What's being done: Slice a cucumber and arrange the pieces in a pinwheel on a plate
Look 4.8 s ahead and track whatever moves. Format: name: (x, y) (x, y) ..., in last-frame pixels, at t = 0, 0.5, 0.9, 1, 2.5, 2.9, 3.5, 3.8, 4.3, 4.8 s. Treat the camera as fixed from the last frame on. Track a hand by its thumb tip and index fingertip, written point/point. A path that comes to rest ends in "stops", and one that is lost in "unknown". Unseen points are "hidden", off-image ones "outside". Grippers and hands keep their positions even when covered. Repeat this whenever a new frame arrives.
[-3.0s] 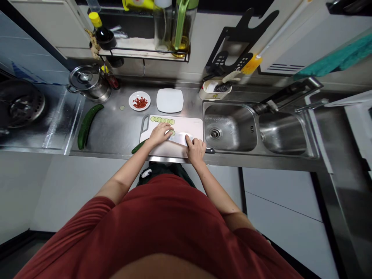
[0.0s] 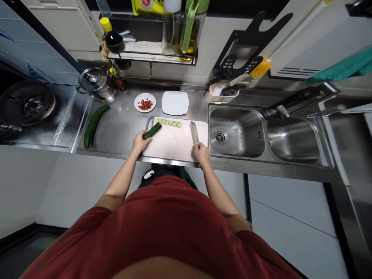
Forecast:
kitchen knife with black handle: (196, 139) (196, 139) (196, 140) (197, 139) (197, 139) (196, 139) (195, 140) (184, 145) (175, 149) (175, 150)
cucumber with a cut end: (145, 136) (133, 136) stops
round cucumber slice: (179, 125) (179, 125) (179, 125) (179, 125) (180, 125) (177, 129) (165, 137) stops
left hand: (150, 139)/(148, 133) (138, 136)/(133, 133) (140, 136)/(132, 132) (140, 135)/(132, 130) (177, 125)/(181, 123) (176, 128)/(177, 127) (166, 134)/(168, 134) (162, 134)/(162, 132) stops
right hand: (197, 145)/(197, 147) (197, 145)/(198, 147) (197, 145)/(198, 147) (197, 145)/(198, 147) (197, 145)/(198, 146) (197, 145)/(198, 146) (196, 145)/(197, 145) (187, 151)/(188, 150) (179, 155)/(180, 155) (179, 155)/(179, 155)

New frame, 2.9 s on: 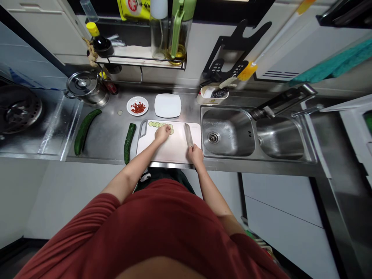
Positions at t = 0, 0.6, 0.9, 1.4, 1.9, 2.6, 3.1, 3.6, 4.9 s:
kitchen knife with black handle: (190, 141) (188, 141) (178, 147) (169, 152) stops
round cucumber slice: (171, 131) (159, 139) stops
left hand: (170, 131)/(170, 129) (160, 137)/(162, 136) (156, 137)/(156, 135) stops
right hand: (191, 147)/(192, 147) (190, 146)/(191, 147) (181, 153)/(182, 152) (174, 157)/(174, 157) stops

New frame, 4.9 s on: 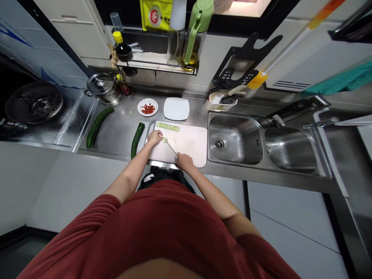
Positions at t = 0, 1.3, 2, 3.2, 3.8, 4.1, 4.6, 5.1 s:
kitchen knife with black handle: (175, 153) (178, 157) (195, 150) (197, 148) (197, 150) (190, 150) (180, 154) (179, 154)
round cucumber slice: (164, 140) (164, 140) (163, 135) (158, 130) stops
round cucumber slice: (177, 129) (177, 129) (177, 129) (178, 128) (178, 129) (171, 139) (168, 141) (168, 141)
left hand: (163, 138)/(162, 136) (163, 137)/(164, 136) (162, 135)/(162, 134) (175, 130)/(175, 126) (175, 130)/(177, 129) (171, 139)/(171, 137) (166, 139)/(165, 137) (165, 138)/(165, 137)
right hand: (179, 159)/(178, 157) (182, 163)/(182, 162) (196, 155)/(196, 156) (197, 153)/(197, 154) (197, 154)/(197, 156) (192, 155)/(192, 154) (182, 159)/(184, 159) (182, 159)/(183, 159)

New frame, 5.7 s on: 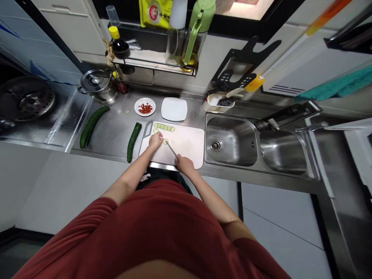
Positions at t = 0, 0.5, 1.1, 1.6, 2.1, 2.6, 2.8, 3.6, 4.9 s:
kitchen knife with black handle: (176, 154) (175, 153) (176, 157) (175, 154) (176, 156) (174, 153) (174, 153) (177, 157) (187, 156)
round cucumber slice: (166, 142) (166, 142) (166, 142) (166, 142) (166, 142) (166, 142) (166, 142) (166, 142) (155, 134)
left hand: (162, 139)/(162, 137) (163, 139)/(162, 137) (163, 139)/(162, 137) (163, 139)/(162, 137) (163, 139)/(162, 137) (163, 139)/(162, 137) (163, 139)/(162, 137) (164, 141)/(166, 139) (153, 133)/(154, 131)
right hand: (179, 161)/(178, 159) (178, 160)/(177, 157) (179, 162)/(179, 162) (178, 159)/(177, 157) (178, 163)/(179, 161) (178, 160)/(177, 158) (178, 160)/(176, 157) (180, 164)/(179, 162) (188, 159)/(189, 160)

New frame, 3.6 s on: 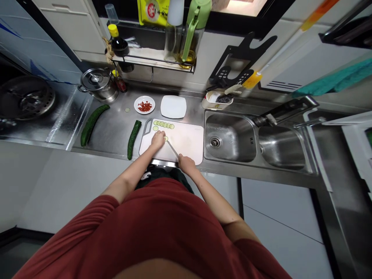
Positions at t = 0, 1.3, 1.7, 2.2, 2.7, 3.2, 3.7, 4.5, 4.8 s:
kitchen knife with black handle: (177, 154) (187, 152) (187, 152) (190, 147) (191, 150) (188, 150) (179, 152) stops
round cucumber slice: (166, 139) (155, 131) stops
round cucumber slice: (171, 126) (171, 126) (171, 126) (171, 126) (173, 127) (169, 133) (168, 138) stops
left hand: (164, 138)/(165, 137) (152, 131)/(154, 128) (153, 130)/(154, 130) (169, 128)/(170, 123) (172, 127)/(173, 125) (168, 133)/(168, 132) (166, 136)/(165, 134) stops
right hand: (180, 161)/(179, 159) (188, 156)/(189, 157) (189, 155)/(189, 156) (191, 154)/(192, 155) (192, 156)/(193, 157) (189, 156)/(190, 156) (182, 157)/(183, 157) stops

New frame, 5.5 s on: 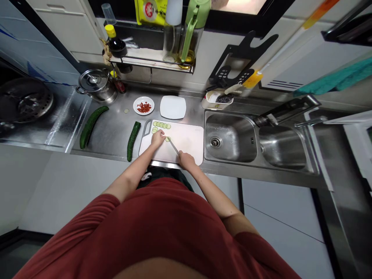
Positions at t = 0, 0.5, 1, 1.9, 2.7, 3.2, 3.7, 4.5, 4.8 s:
kitchen knife with black handle: (177, 151) (178, 153) (178, 153) (178, 154) (177, 151) (177, 151) (182, 155) (189, 149) (189, 149)
round cucumber slice: (168, 139) (168, 139) (168, 139) (168, 139) (168, 139) (168, 139) (168, 139) (154, 135) (154, 135)
left hand: (165, 137)/(164, 135) (165, 137)/(164, 135) (165, 137)/(164, 135) (165, 137)/(164, 135) (165, 137)/(164, 135) (165, 137)/(165, 135) (167, 138)/(168, 137) (151, 133)/(152, 132) (151, 134)/(151, 132)
right hand: (180, 157)/(180, 155) (181, 159)/(181, 157) (181, 159)/(181, 157) (182, 160)/(182, 159) (181, 157)/(180, 156) (181, 157)/(181, 156) (185, 160)/(186, 161) (190, 153)/(191, 155) (190, 153)/(190, 155)

